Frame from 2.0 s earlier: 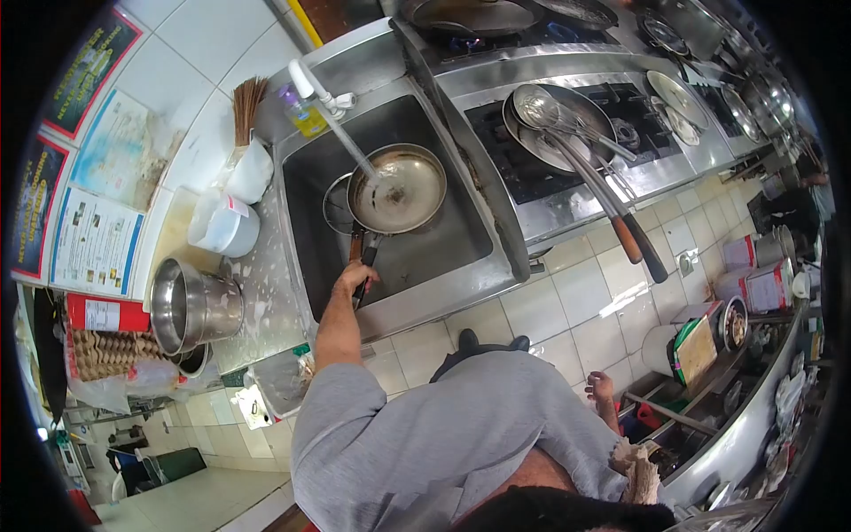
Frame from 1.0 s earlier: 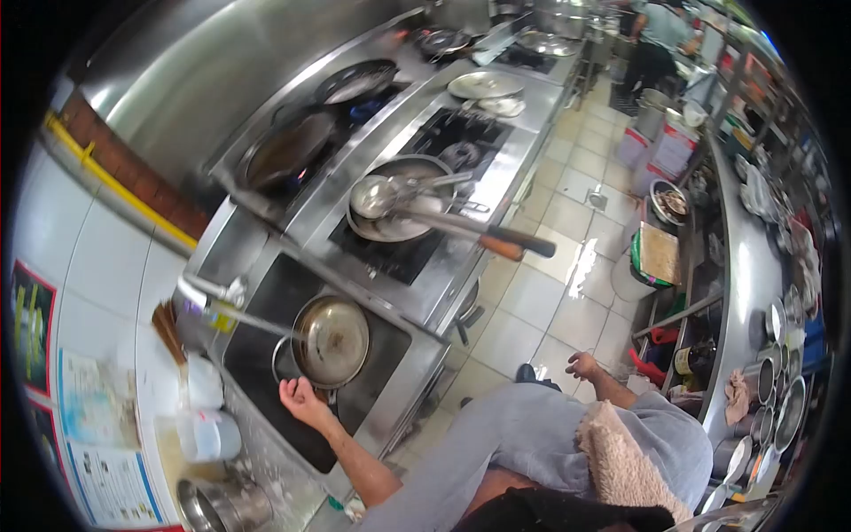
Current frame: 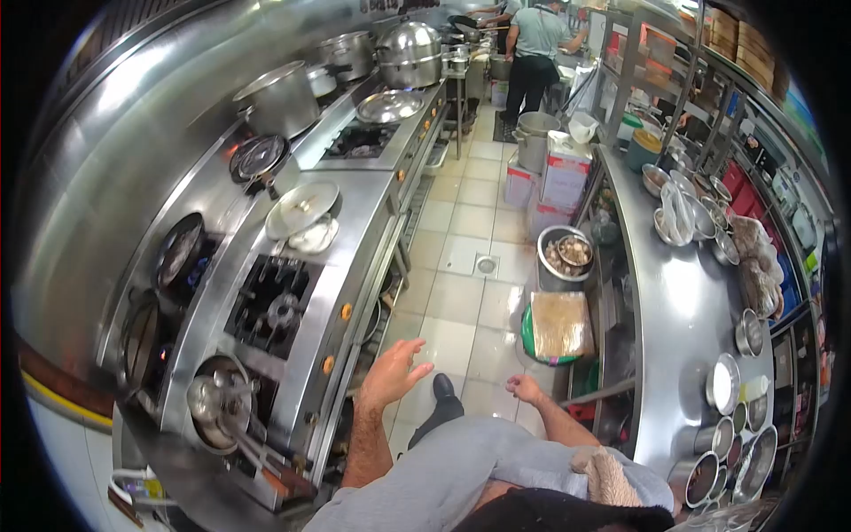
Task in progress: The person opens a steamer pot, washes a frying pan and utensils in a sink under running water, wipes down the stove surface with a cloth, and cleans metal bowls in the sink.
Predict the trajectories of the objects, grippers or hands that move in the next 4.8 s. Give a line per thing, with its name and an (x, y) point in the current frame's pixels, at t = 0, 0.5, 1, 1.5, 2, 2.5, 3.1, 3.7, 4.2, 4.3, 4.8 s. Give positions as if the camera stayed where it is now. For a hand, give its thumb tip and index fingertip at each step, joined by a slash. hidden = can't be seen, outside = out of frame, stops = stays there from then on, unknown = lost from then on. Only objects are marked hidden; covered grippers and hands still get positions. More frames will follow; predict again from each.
domed steel steamer lid: (410, 41) (410, 41) (410, 41) (410, 41) (413, 41) (407, 51) (386, 30) (394, 30) (401, 30) (403, 30) (419, 34)
left hand: (430, 366)/(421, 342) (459, 198)/(458, 188) (444, 125)/(439, 122) (412, 53)/(410, 49) (415, 18)/(410, 16) (406, 19)/(404, 20) (383, 8)/(379, 9) (382, 9)/(378, 9) (384, 9)/(381, 9) (385, 8)/(382, 9) (412, 16)/(408, 17)
right hand: (506, 387)/(508, 385) (542, 369)/(544, 373) (545, 251)/(547, 254) (500, 165)/(500, 169) (505, 162)/(504, 165) (491, 93)/(490, 95) (450, 28)/(448, 27) (402, 45)/(396, 44) (409, 28)/(405, 26) (417, 21)/(414, 19) (480, 73)/(481, 75)

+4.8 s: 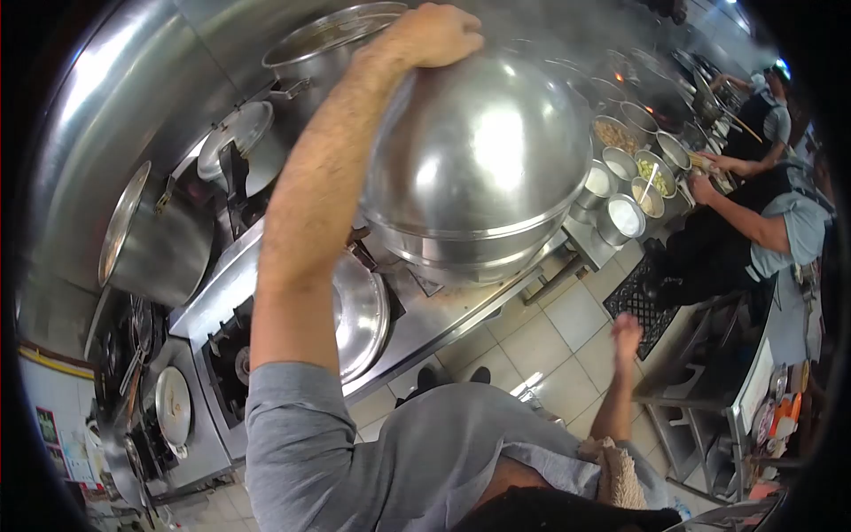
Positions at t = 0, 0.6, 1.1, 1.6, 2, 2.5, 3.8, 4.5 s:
left hand: (479, 30)/(474, 23) (246, 415)/(221, 378) (224, 528)/(216, 520) outside unknown
right hand: (622, 316)/(618, 323) (495, 389)/(495, 384) (297, 459)/(299, 458) (230, 505)/(232, 502) outside (239, 491)/(241, 491) (186, 523)/(188, 520) (170, 512)/(172, 511)

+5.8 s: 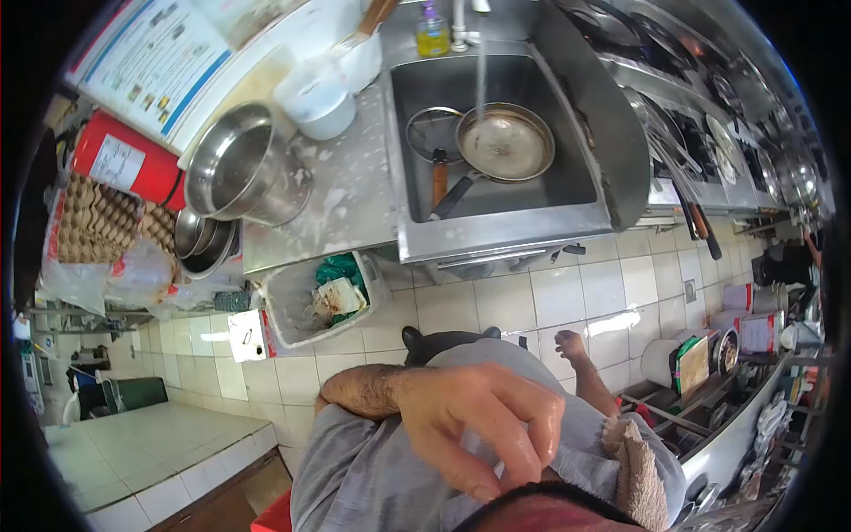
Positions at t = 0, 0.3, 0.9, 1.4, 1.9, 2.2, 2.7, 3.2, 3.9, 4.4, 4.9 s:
left hand: (483, 501)/(518, 492) (642, 484)/(653, 469) outside/(742, 497) unknown
right hand: (555, 336)/(556, 334) (580, 369)/(578, 370) (570, 343)/(568, 342) (569, 357)/(566, 356) (577, 358)/(575, 358) (577, 338)/(574, 338) (540, 270)/(530, 264) (395, 257)/(380, 241) (495, 153)/(491, 158) (461, 133)/(456, 132) (487, 159)/(486, 154)

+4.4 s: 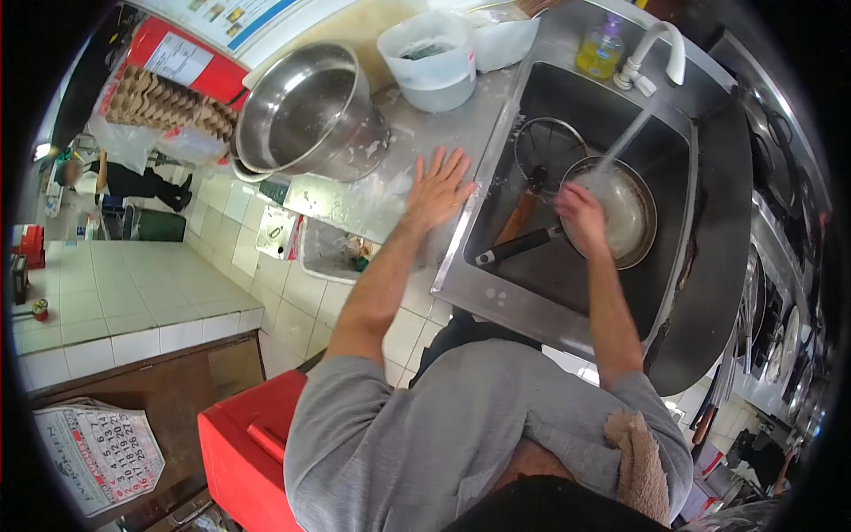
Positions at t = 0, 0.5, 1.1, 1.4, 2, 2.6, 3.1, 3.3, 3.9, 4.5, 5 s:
left hand: (471, 188)/(465, 157) (450, 211)/(438, 179) (358, 294)/(346, 290) (377, 351)/(373, 351) (404, 256)/(387, 243) (432, 261)/(411, 239) (419, 267)/(416, 249) (447, 260)/(450, 238) (533, 255)/(533, 224) (533, 256)/(532, 233) (537, 250)/(534, 228)
right hand: (568, 193)/(565, 184) (576, 233)/(580, 224) (557, 267)/(564, 253) (545, 274)/(550, 259) (546, 310)/(546, 272) (551, 311)/(558, 271) (547, 306)/(559, 272) (566, 275)/(578, 266) (605, 252)/(604, 261) (600, 248)/(603, 253) (600, 251)/(600, 248)

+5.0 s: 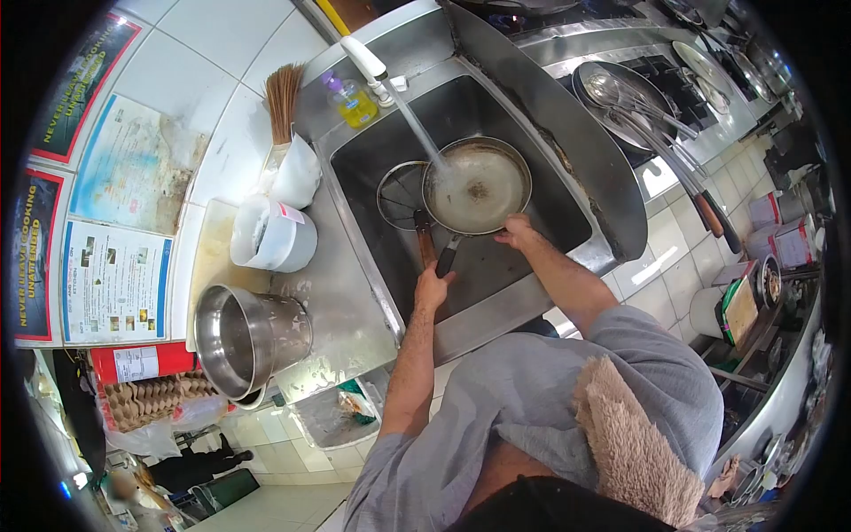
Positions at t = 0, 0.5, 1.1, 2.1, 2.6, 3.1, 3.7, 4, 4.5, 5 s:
steel frying pan with black handle: (477, 186) (477, 186) (470, 185) (461, 182) (468, 185) (465, 188) (468, 187) (471, 188) (476, 188) (476, 182)
left hand: (453, 273)/(438, 261) (454, 275)/(441, 263) (445, 270)/(431, 260) (436, 264)/(424, 257) (441, 268)/(428, 257) (439, 268)/(429, 260) (441, 271)/(429, 259) (446, 273)/(434, 261) (448, 275)/(435, 261) (468, 264)/(466, 263)
right hand: (500, 217)/(500, 215) (501, 219)/(502, 214) (472, 265)/(471, 260) (465, 264)/(466, 261) (482, 265)/(483, 262) (471, 269)/(471, 266) (496, 263)/(492, 254) (499, 256)/(497, 243) (484, 224)/(487, 221) (491, 216)/(494, 211)

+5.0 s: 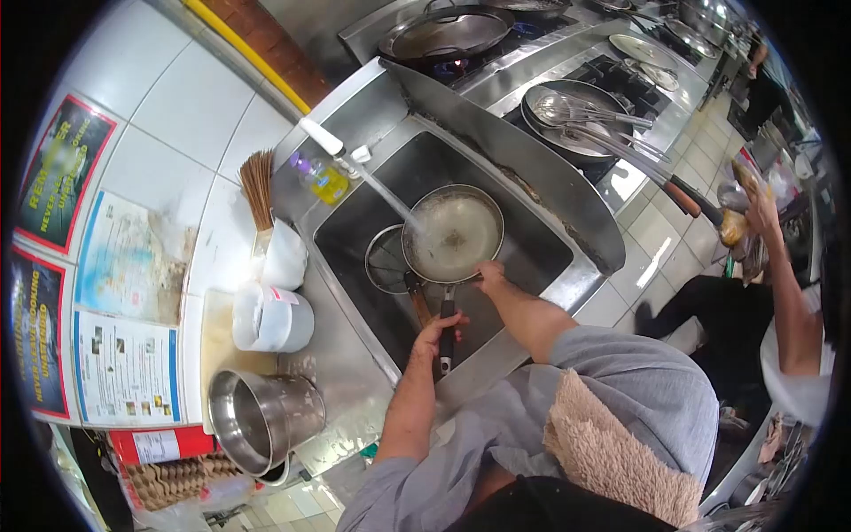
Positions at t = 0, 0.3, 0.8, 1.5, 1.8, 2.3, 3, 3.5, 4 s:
steel frying pan with black handle: (453, 234) (443, 229) (405, 213) (374, 269) (360, 325) (338, 357) (338, 348) (351, 364) (423, 405)
left hand: (460, 316)/(458, 315) (461, 312)/(453, 312) (452, 284)/(452, 289) (452, 345)/(447, 347) (444, 398)/(439, 397) (432, 424)/(428, 423) (430, 426)/(426, 424) (415, 451)/(413, 446) (439, 493)/(444, 503)
right hand: (475, 264)/(477, 259) (470, 257)/(470, 253) (450, 226)/(446, 222) (423, 275)/(415, 267) (410, 327)/(403, 316) (365, 249)/(370, 250) (365, 157)/(369, 170) (392, 377)/(395, 345) (462, 421)/(469, 383)

